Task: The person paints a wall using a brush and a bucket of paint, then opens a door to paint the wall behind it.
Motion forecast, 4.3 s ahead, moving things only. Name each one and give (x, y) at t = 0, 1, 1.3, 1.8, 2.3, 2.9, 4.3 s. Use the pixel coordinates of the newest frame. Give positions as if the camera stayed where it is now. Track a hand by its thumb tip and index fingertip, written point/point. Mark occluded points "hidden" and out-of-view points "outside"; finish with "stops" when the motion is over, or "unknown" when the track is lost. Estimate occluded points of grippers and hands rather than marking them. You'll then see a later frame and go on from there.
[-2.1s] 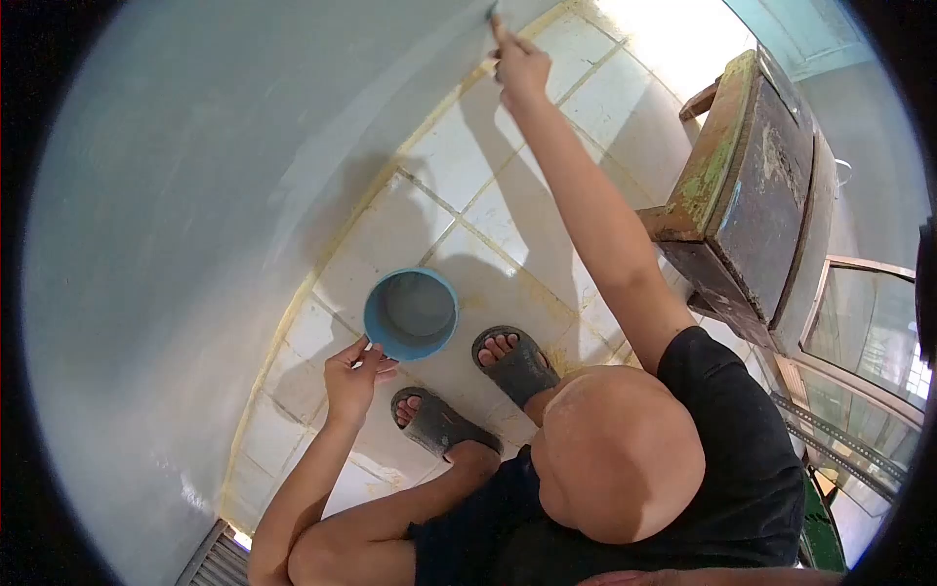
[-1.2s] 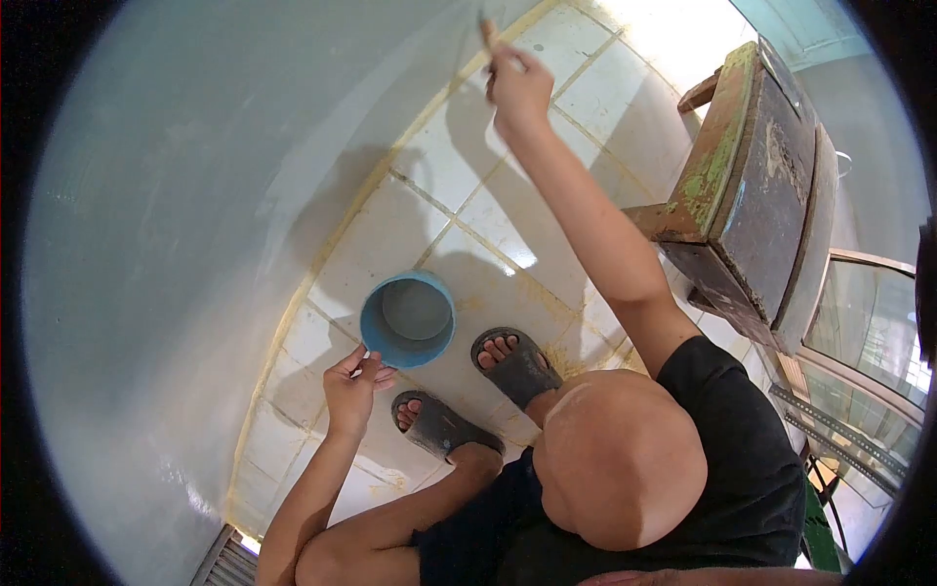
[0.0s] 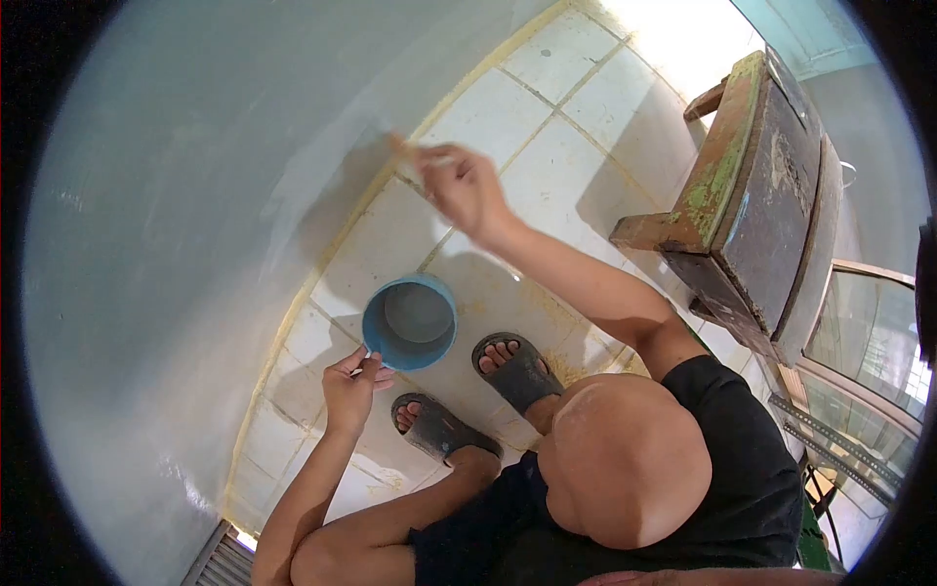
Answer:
wooden-handled paintbrush: (401, 148) (322, 221) (419, 111) (290, 270) (381, 177) (331, 179) (450, 52)
blue plastic paint bucket: (410, 321) (404, 344) stops
small white cigarette: (356, 371) (354, 390) stops
left hand: (375, 355)/(370, 344) (370, 377)/(371, 361) stops
right hand: (416, 171)/(411, 170) (340, 231)/(336, 218) (437, 132)/(430, 126) (307, 275)/(305, 265) (403, 190)/(400, 187) (356, 186)/(351, 170) (461, 69)/(454, 66)

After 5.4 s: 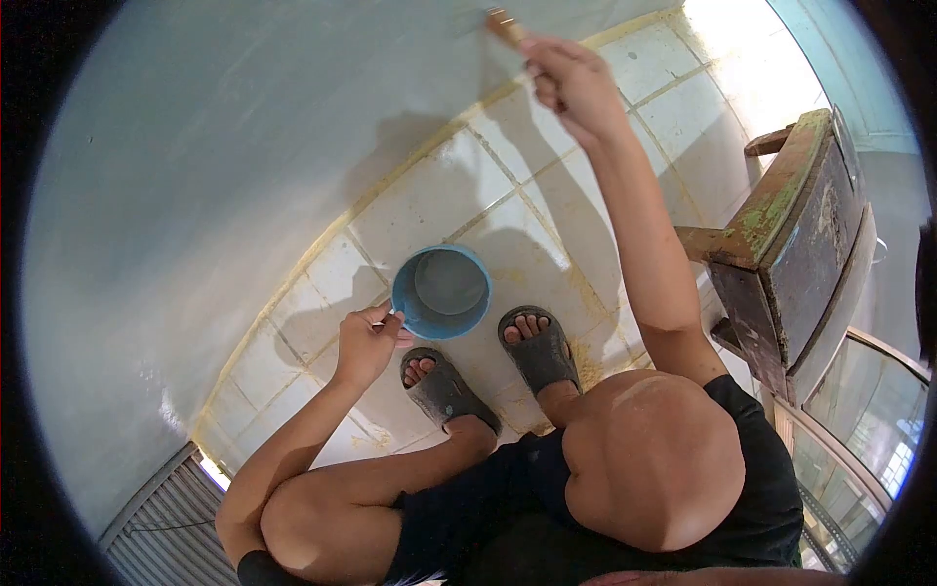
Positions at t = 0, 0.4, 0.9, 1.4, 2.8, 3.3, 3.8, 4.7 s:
wooden-handled paintbrush: (505, 28) (447, 51) (451, 67) (404, 138) (410, 147) (560, 59) (473, 141) (666, 90)
blue plastic paint bucket: (441, 292) (441, 292) (441, 292) (440, 292) (438, 294) (439, 295) (439, 293) (575, 150)
left hand: (399, 315)/(397, 297) (399, 316)/(402, 298) (397, 317)/(399, 300) (398, 316)/(401, 305) (397, 319)/(404, 309) (401, 319)/(406, 313) (403, 322)/(412, 310) (524, 143)/(538, 147)
right hand: (529, 50)/(520, 45) (440, 83)/(449, 82) (480, 88)/(476, 76) (411, 164)/(416, 160) (430, 154)/(426, 144) (560, 76)/(562, 74) (479, 161)/(477, 158) (662, 104)/(662, 109)

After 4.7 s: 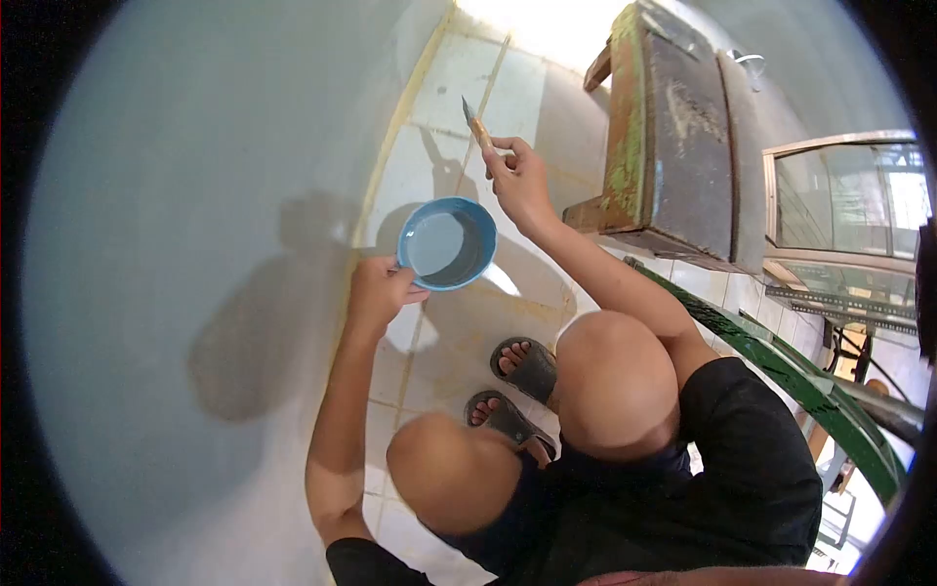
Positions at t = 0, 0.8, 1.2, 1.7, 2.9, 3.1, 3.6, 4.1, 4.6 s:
wooden-handled paintbrush: (480, 133) (612, 153) (631, 142) (637, 139) (503, 177) (487, 182) (482, 184) (494, 153) (521, 101)
blue plastic paint bucket: (447, 243) (489, 168) (492, 173) (485, 189) (490, 181) (490, 181) (493, 180) (505, 154) (529, 93)
left hand: (409, 271)/(421, 262) (455, 188)/(459, 195) (461, 191)/(466, 194) (457, 208)/(464, 204) (463, 223)/(447, 212) (461, 212)/(446, 198) (470, 195)/(458, 184) (472, 159)/(480, 154) (505, 103)/(502, 100)
right hand: (484, 152)/(488, 150) (619, 191)/(633, 163) (625, 177)/(641, 153) (628, 166)/(644, 152) (494, 184)/(495, 185) (497, 189)/(498, 190) (493, 191)/(496, 192) (506, 158)/(507, 158) (539, 104)/(537, 104)

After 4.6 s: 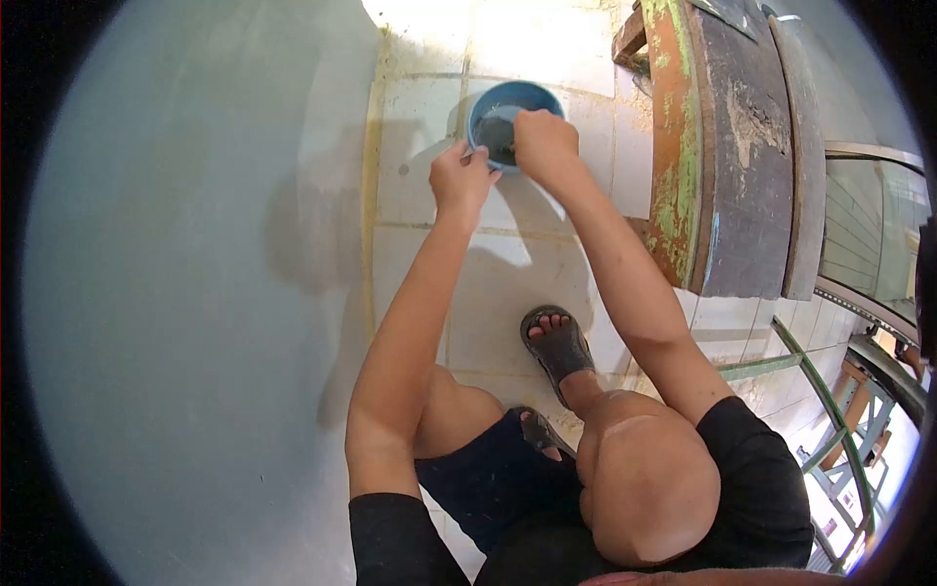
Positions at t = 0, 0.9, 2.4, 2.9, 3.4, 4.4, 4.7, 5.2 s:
wooden-handled paintbrush: (505, 142) (509, 134) (448, 110) (390, 85) (391, 123) (381, 101) (371, 175) (377, 96)
small white cigarette: hidden hidden (417, 289) (381, 295) (388, 291) (396, 284) (386, 287) (395, 282)
left hand: (484, 150)/(480, 142) (481, 217)/(459, 207) (443, 264)/(432, 254) (400, 271)/(393, 263) (408, 267)/(401, 260) (418, 263)/(411, 254) (409, 266)/(402, 257) unknown
right hand: (530, 143)/(528, 141) (517, 136)/(529, 136) (462, 139)/(462, 125) (395, 107)/(400, 99) (403, 143)/(401, 129) (393, 120)/(391, 107) (395, 197)/(385, 182) (391, 109)/(391, 98)

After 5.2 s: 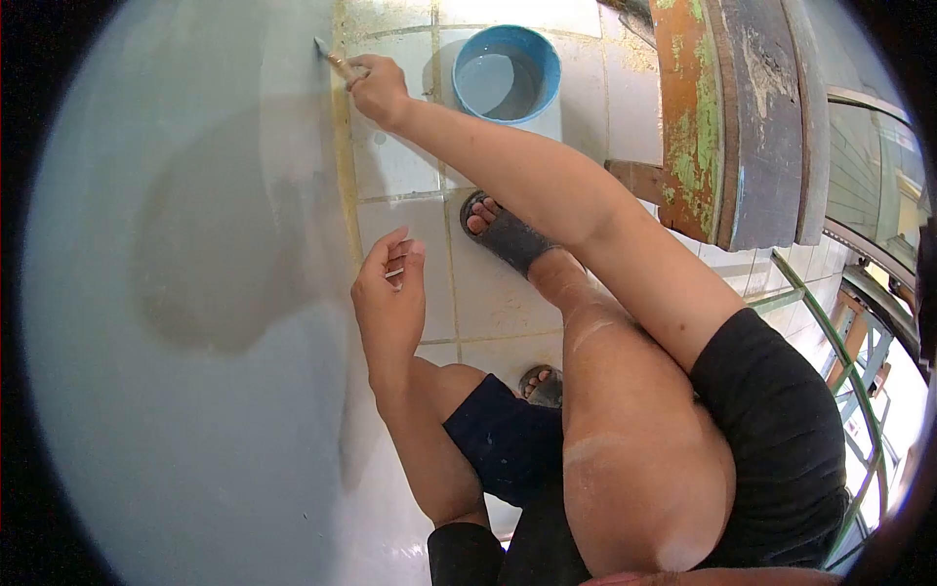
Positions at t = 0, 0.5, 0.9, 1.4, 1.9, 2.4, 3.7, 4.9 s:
wooden-handled paintbrush: (337, 63) (367, 173) (326, 80) (368, 109) (319, 121) (324, 43) (354, 122) (289, 150)
small white cigarette: (398, 270) (407, 262) (392, 275) hidden hidden hidden (435, 279) (422, 315)
right hand: (356, 74)/(353, 63) (396, 187)/(382, 173) (342, 101)/(331, 88) (392, 133)/(384, 129) (349, 146)/(335, 130) (350, 70)/(343, 63) (378, 143)/(386, 148) (311, 158)/(311, 160)

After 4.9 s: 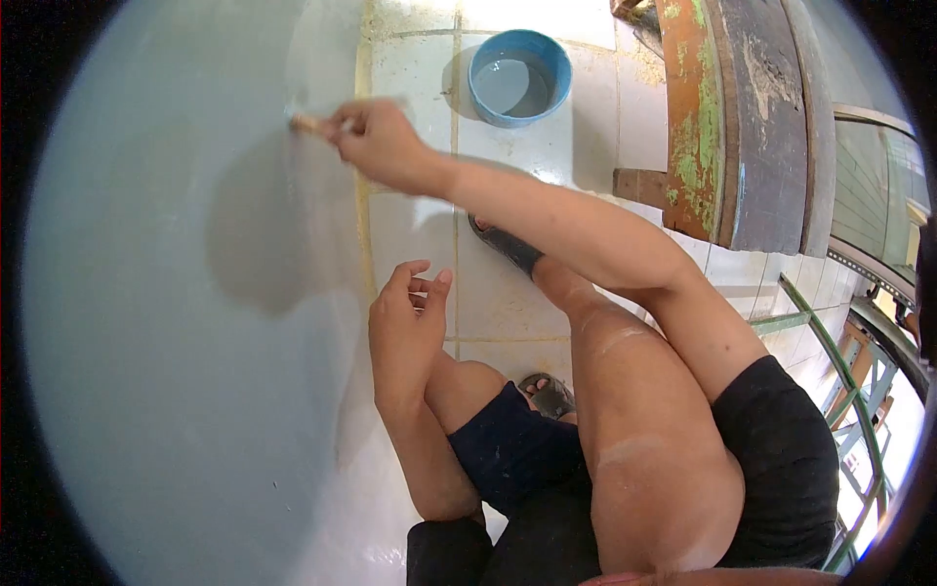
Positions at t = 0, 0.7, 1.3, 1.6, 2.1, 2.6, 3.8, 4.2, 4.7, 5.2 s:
wooden-handled paintbrush: (309, 125) outside (347, 39) (305, 105) (360, 44) (381, 283) (365, 139) (373, 283) (332, 198) (359, 30)
small white cigarette: (419, 294) (432, 292) (443, 298) (426, 307) (454, 299) hidden (431, 305) hidden hidden hidden
left hand: (446, 273)/(427, 269) (463, 269)/(439, 264) (473, 285)/(450, 273) (455, 291)/(433, 282) (484, 294)/(464, 276) (479, 291)/(464, 300) (465, 279)/(449, 282) (467, 270)/(454, 279) (477, 282)/(458, 297) (465, 302)/(477, 296)
right hand: (329, 134)/(329, 137) outside (343, 53)/(356, 61) (330, 123)/(328, 120) (368, 63)/(371, 67) (409, 275)/(391, 281) (386, 147)/(376, 137) (399, 269)/(383, 270) (364, 216)/(351, 206) (373, 82)/(358, 72)

